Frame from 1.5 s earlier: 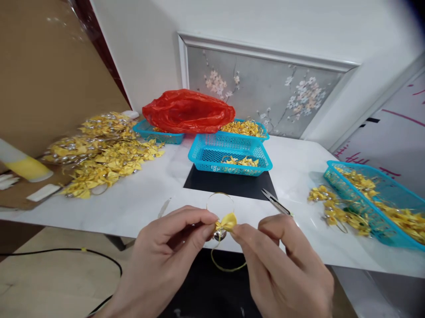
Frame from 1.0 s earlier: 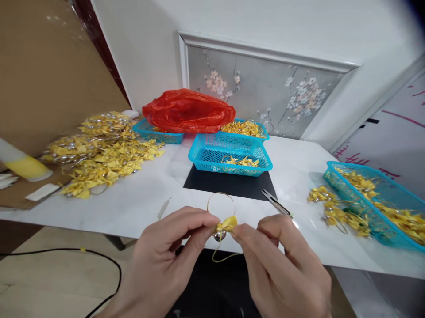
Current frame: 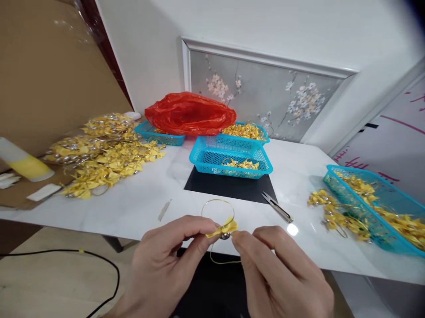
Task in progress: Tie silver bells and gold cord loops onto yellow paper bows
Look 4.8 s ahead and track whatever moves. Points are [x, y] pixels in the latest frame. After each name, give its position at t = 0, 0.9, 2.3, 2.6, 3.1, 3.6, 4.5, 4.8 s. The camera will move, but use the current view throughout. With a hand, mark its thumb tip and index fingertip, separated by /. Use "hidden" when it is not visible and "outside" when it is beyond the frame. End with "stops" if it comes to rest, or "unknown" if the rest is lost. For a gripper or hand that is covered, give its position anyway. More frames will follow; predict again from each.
yellow bow with silver bell and gold cord loop: [224, 230] [224, 233] [229, 257] [236, 282] [229, 264] [229, 265] [228, 245] [224, 241]
needle with yellow thread: [220, 259] [217, 264] [212, 275] [233, 234] [269, 223] [274, 223] hidden hidden
left hand: [209, 231]/[220, 231] [211, 233]/[223, 238] [224, 239]/[231, 254] [232, 252]/[236, 271] [229, 247]/[231, 262] [227, 247]/[227, 267] [223, 230]/[232, 241] [231, 253]/[232, 230]
right hand: [249, 240]/[235, 243] [241, 248]/[228, 245] [232, 240]/[228, 244] [238, 220]/[242, 229] [302, 197]/[308, 207] [319, 198]/[317, 208] [240, 237]/[239, 252] [238, 234]/[238, 251]

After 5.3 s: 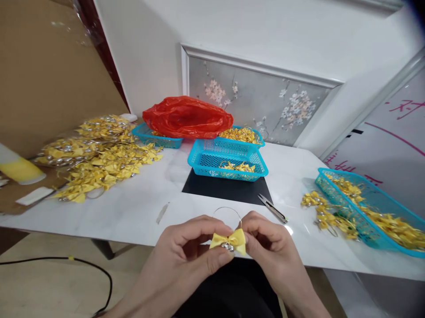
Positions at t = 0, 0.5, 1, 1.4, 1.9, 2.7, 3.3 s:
yellow bow with silver bell and gold cord loop: [229, 242] [230, 243] [227, 240] [229, 233] [223, 224] [220, 231] [229, 227]
left hand: [233, 248]/[236, 237] [233, 252]/[237, 240] [232, 251]/[232, 225] [209, 242]/[213, 234] [218, 227]/[224, 225] [204, 222]/[203, 210] [221, 228]/[232, 237]
right hand: [235, 237]/[237, 250] [240, 226]/[236, 240] [239, 230]/[239, 249] [241, 228]/[241, 244] [224, 245]/[215, 236] [239, 228]/[235, 236] [235, 217]/[229, 235]

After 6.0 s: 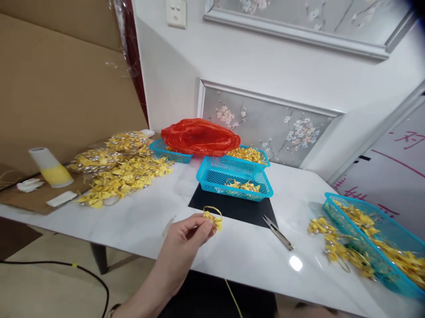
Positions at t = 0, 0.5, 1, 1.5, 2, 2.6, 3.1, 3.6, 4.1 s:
yellow bow with silver bell and gold cord loop: [213, 220] [224, 229] [223, 235] [224, 240] [224, 242] [222, 234] [218, 230] [220, 228] [225, 232]
needle with yellow thread: hidden hidden hidden hidden hidden hidden [253, 227] [258, 221] [260, 221]
left hand: [214, 220]/[216, 233] [225, 238]/[228, 251] [220, 233]/[220, 249] [223, 237]/[223, 251] [224, 237]/[220, 254] [220, 238]/[226, 247] [212, 226]/[215, 240] [216, 225]/[212, 243] [215, 228]/[211, 243]

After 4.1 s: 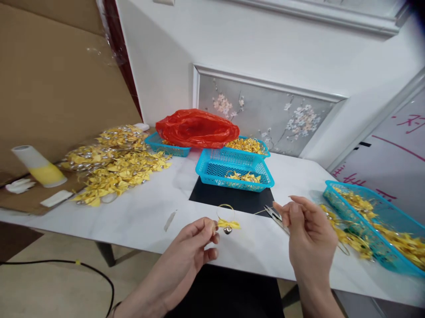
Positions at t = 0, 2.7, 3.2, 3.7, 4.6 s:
yellow bow with silver bell and gold cord loop: [227, 224] [215, 234] [215, 231] [219, 225] [228, 228]
metal thread snips: [277, 219] [277, 219] [277, 219] [277, 219] [285, 212]
needle with yellow thread: [262, 211] hidden hidden hidden [229, 246]
left hand: [216, 220]/[213, 236] [219, 229]/[201, 235] [219, 227]/[203, 233] [219, 223]/[212, 230] [226, 231]/[227, 218]

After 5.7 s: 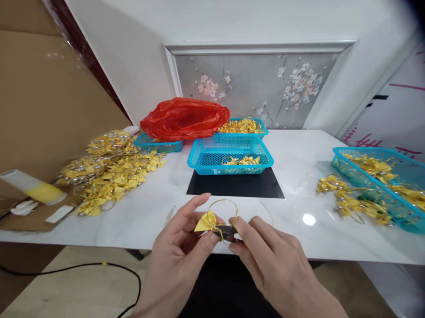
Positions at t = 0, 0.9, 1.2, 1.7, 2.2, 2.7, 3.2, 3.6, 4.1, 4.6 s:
yellow bow with silver bell and gold cord loop: [209, 223] [209, 217] [209, 216] [222, 242] [218, 240] [211, 238] [209, 242] [134, 233] [72, 227] [65, 228]
metal thread snips: [229, 233] [265, 187] [284, 193] [292, 205] stops
needle with yellow thread: [267, 212] [233, 272] [233, 272] [233, 272] [233, 272] [233, 272] hidden hidden hidden hidden
left hand: [216, 227]/[206, 196] [216, 217]/[206, 201] [215, 218]/[211, 213] [206, 235]/[234, 236] [210, 232]/[215, 218] [217, 241]/[219, 226] [211, 247]/[208, 235] [138, 236]/[144, 225] [93, 253]/[103, 253] [93, 241]/[111, 232]
right hand: [235, 243]/[229, 223] [269, 200]/[266, 186] [291, 199]/[285, 194] [230, 228]/[227, 213] [220, 229]/[224, 235] [218, 245]/[215, 224] [211, 245]/[210, 232] [146, 211]/[155, 202] [83, 212]/[90, 206] [71, 215]/[82, 208]

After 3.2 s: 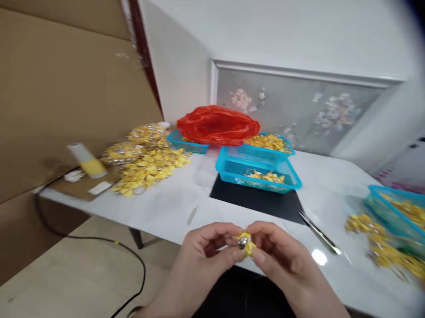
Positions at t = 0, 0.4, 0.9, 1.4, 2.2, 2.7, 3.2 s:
yellow bow with silver bell and gold cord loop: [246, 243] [181, 215] [123, 196] [117, 196] [127, 183] [126, 192] hidden
left hand: [249, 248]/[247, 236] [183, 220]/[185, 211] [134, 224]/[141, 227] [127, 214]/[141, 210] [118, 186]/[134, 179] [108, 182]/[124, 172] [151, 206]/[156, 201]
right hand: [252, 246]/[246, 234] [199, 198]/[203, 192] [132, 186]/[137, 182] [123, 186]/[130, 183] [122, 169]/[124, 172] [144, 182]/[143, 180] [198, 237]/[185, 243]

